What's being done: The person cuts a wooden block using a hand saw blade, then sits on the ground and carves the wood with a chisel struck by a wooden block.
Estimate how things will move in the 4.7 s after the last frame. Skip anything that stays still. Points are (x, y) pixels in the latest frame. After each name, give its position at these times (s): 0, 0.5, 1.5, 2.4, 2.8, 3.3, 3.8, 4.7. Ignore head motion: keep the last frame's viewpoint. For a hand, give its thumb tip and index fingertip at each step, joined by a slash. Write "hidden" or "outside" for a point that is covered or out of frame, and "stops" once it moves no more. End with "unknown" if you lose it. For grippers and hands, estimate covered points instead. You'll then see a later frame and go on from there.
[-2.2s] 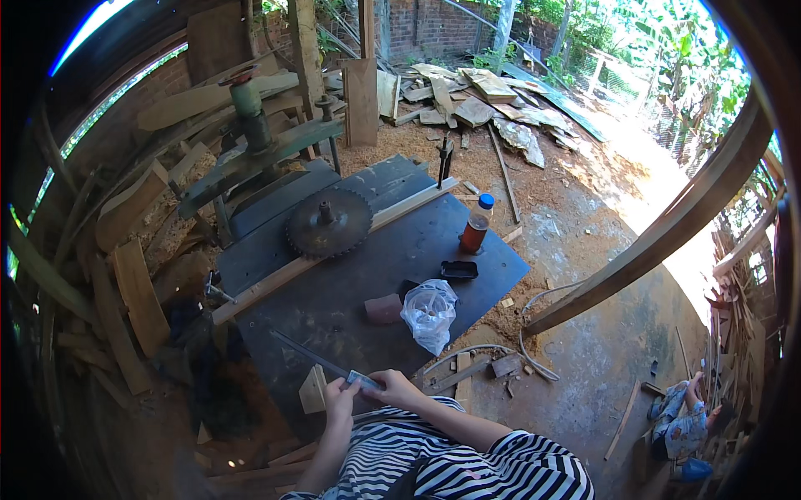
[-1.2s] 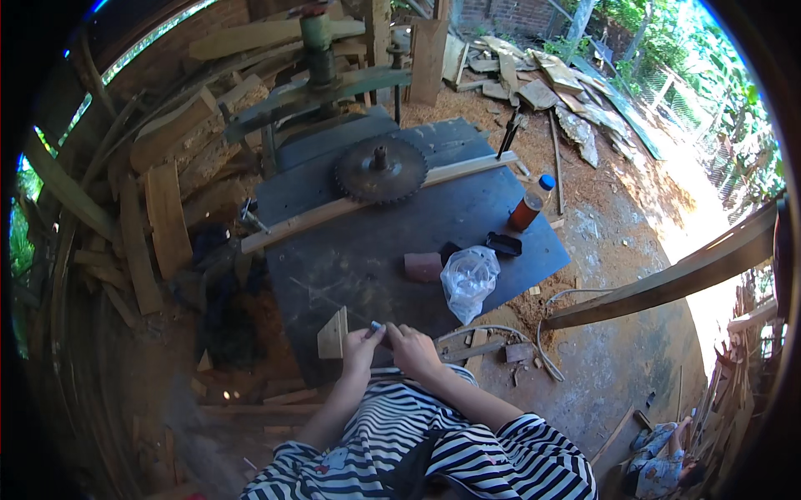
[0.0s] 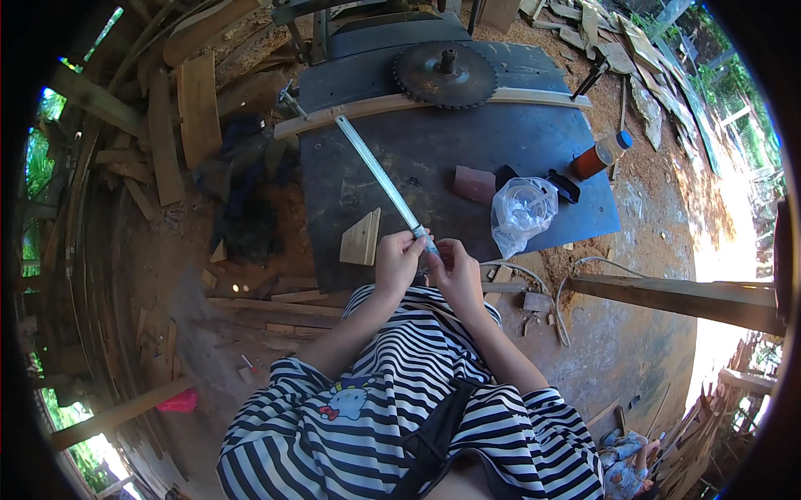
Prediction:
narrow hand saw with blue-white label: (394, 195) (409, 192) (421, 199) (454, 210) (447, 210) (452, 214) (426, 230) (438, 241)
small wooden block with angled tip: (360, 239) (360, 239) (368, 237) (384, 242) (387, 242) (391, 231) (403, 222) (403, 223)
left hand: (425, 237)/(430, 233) (430, 244)/(440, 240) (369, 219)/(356, 212) (401, 248)/(382, 228) (395, 256)/(378, 235) (410, 259)/(405, 236) (399, 217)/(395, 211) (398, 220)/(397, 210)
right hand: (431, 255)/(437, 243) (429, 251)/(424, 267) (433, 242)/(430, 255) (454, 248)/(448, 261) (448, 250)/(443, 261) (454, 254)/(454, 261) (448, 269)/(455, 271) (462, 287)/(469, 281)

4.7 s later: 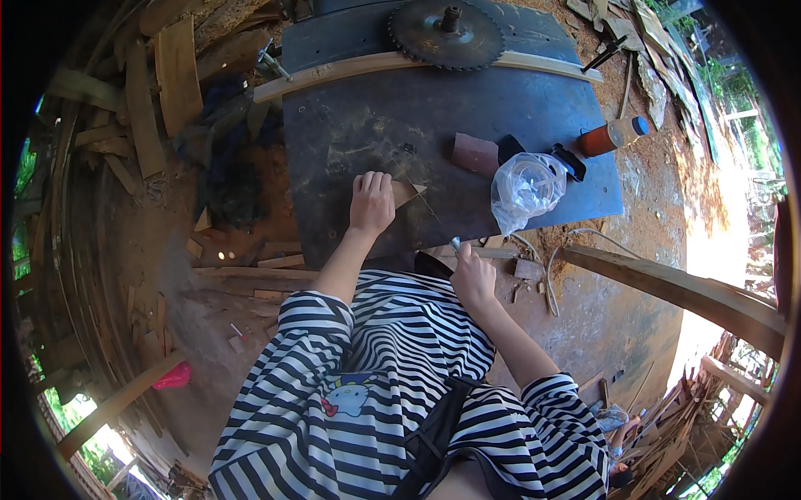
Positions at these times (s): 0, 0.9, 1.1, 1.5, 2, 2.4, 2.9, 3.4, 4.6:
narrow hand saw with blue-white label: (433, 212) (437, 202) (438, 212) (426, 199) (432, 216) (432, 215) (433, 214) (425, 194) (444, 201)
small wooden block with angled tip: (396, 194) (391, 183) (396, 188) (399, 190) (398, 193) (399, 191) (400, 191) (402, 190) (403, 174)
left hand: (390, 189)/(389, 178) (384, 177)/(383, 171) (377, 168)/(377, 170) (372, 164)/(367, 172) (372, 165)/(367, 173) (374, 163)/(368, 171) (378, 161)/(374, 170) (382, 159)/(375, 167) (378, 148)/(373, 160)
right hand: (457, 263)/(464, 257) (466, 251)/(469, 246) (470, 262)/(472, 257) (448, 245)/(453, 245) (454, 264)/(458, 260) (451, 261)/(456, 261) (450, 259)/(455, 259) (441, 241)/(444, 238) (464, 255)/(467, 255)

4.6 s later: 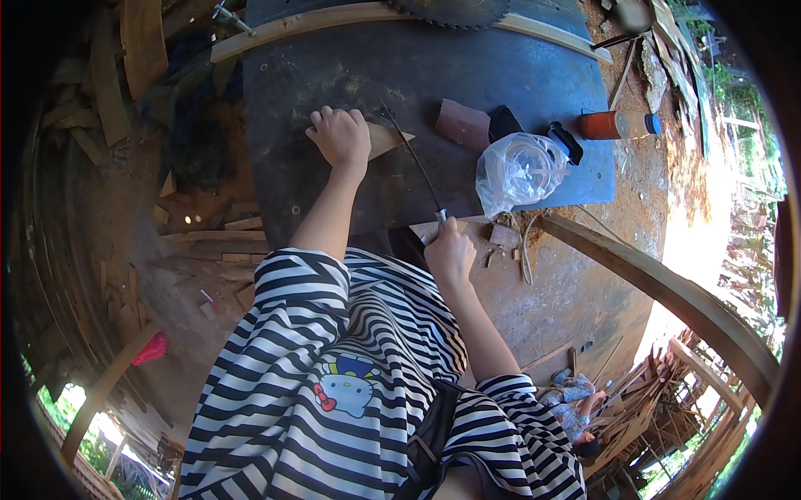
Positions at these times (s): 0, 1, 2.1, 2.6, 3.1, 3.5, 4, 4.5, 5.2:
narrow hand saw with blue-white label: (422, 171) (418, 195) (414, 181) (407, 173) (405, 153) (401, 144) (403, 169) (401, 133) (401, 122)
left hand: (349, 111)/(344, 123) (361, 110)/(354, 119) (362, 101)/(352, 105) (361, 100)/(350, 106) (375, 106)/(366, 110) (376, 104)/(367, 109) unknown
right hand: (441, 233)/(444, 232) (430, 249)/(436, 249) (432, 249)/(439, 244) (425, 232)/(429, 231) (415, 214)/(419, 215) (410, 213)/(416, 210) (416, 236)/(421, 233) (409, 201)/(415, 194) (403, 191)/(411, 183)

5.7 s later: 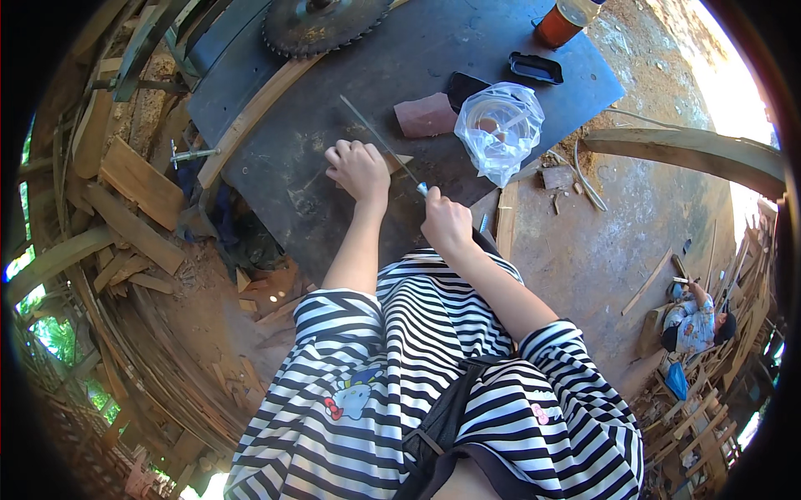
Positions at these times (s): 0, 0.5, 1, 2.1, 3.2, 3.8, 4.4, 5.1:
narrow hand saw with blue-white label: (394, 155) (404, 166) (420, 189) (427, 189) (381, 148) (366, 232) (372, 378) (358, 375)
small wooden block with angled tip: (389, 164) (385, 157) (382, 157) (388, 158) (358, 187) (361, 278) (394, 404) (374, 398)
left hand: (365, 145)/(362, 151) (357, 141)/(356, 149) (355, 141)/(354, 148) (362, 138)/(360, 146) (374, 197)/(324, 183) (387, 279)/(339, 279) (407, 398)/(386, 411) (378, 392)/(375, 405)
right hand: (433, 213)/(435, 205) (447, 221)/(449, 213) (461, 249)/(464, 239) (469, 248)/(470, 239) (439, 174)/(450, 173) (417, 230)/(427, 225) (383, 370)/(384, 365) (344, 361)/(340, 356)

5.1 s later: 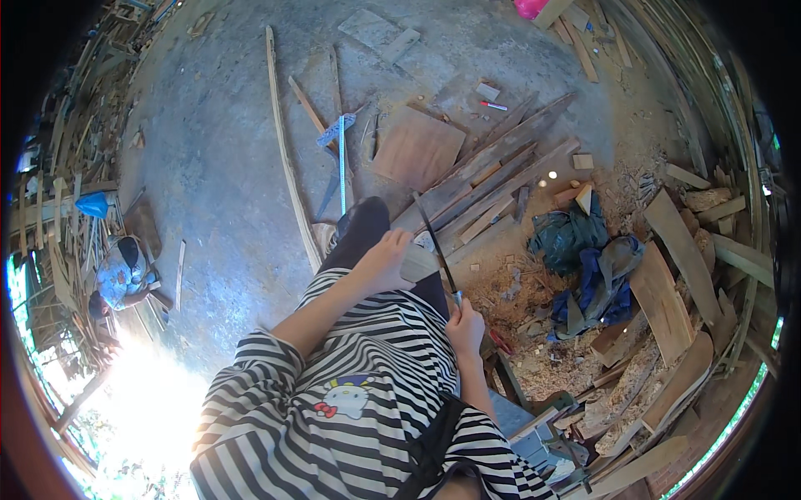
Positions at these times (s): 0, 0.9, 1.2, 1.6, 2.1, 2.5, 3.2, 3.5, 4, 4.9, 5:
narrow hand saw with blue-white label: (442, 259) (347, 123) (309, 101) (317, 59) (484, 23) hidden hidden hidden hidden (349, 31) (350, 47)
small wooden block with angled tip: (416, 264) (321, 144) (272, 120) (268, 72) outside outside outside outside outside outside (460, 10)
left hand: (412, 284)/(413, 240) (321, 167)/(307, 126) (278, 139)/(256, 107) (274, 88)/(258, 64) outside outside outside outside outside outside (469, 8)/(449, 10)
right hand: (457, 305)/(461, 312) (385, 168)/(393, 169) (346, 128)/(356, 129) (346, 81)/(356, 82) (473, 45)/(474, 55) (484, 66)/(484, 76) (509, 13)/(505, 20) (511, 2)/(506, 8) outside/(503, 1) (331, 9)/(328, 5) (338, 26)/(334, 22)

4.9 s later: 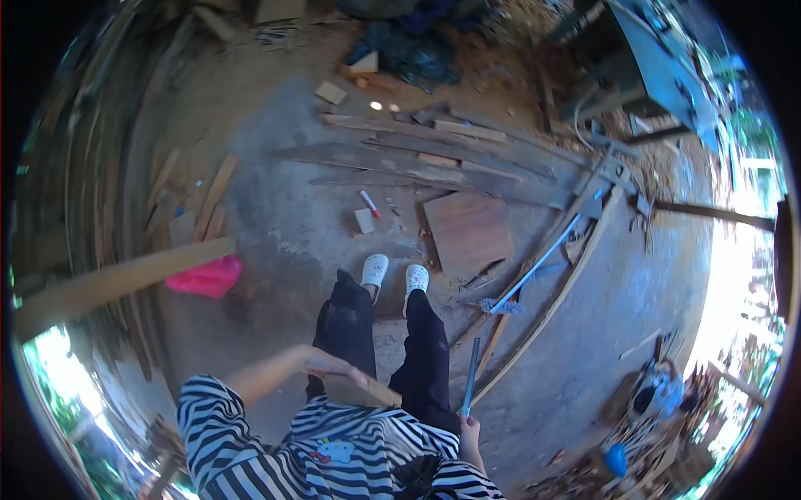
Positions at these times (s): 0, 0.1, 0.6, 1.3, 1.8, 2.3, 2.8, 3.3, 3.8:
narrow hand saw with blue-white label: (471, 379) (468, 364) (474, 297) (473, 278) stops
small wooden block with angled tip: (364, 391) (382, 326) (414, 229) (395, 248) (393, 248) (391, 249) (391, 251) (386, 243) (383, 245)
wide reddish-brown wooden board: (469, 232) (469, 232) (469, 232) (462, 232) (466, 216) (459, 193) (466, 205) (461, 220) (456, 224)
left hand: (364, 381)/(366, 385) (379, 322)/(385, 333) (413, 231)/(412, 228) (393, 248)/(395, 249) (392, 248)/(394, 248) (420, 244)/(422, 247) (430, 248)/(432, 251) (399, 245)/(400, 248) (381, 245)/(379, 243)
right hand: (460, 411)/(454, 417) (456, 390)/(453, 397) (461, 305)/(461, 308) (460, 266)/(455, 277) (479, 225)/(471, 229) (452, 201)/(446, 202) (452, 208)/(444, 212) (445, 232)/(438, 230) (436, 242)/(434, 241)

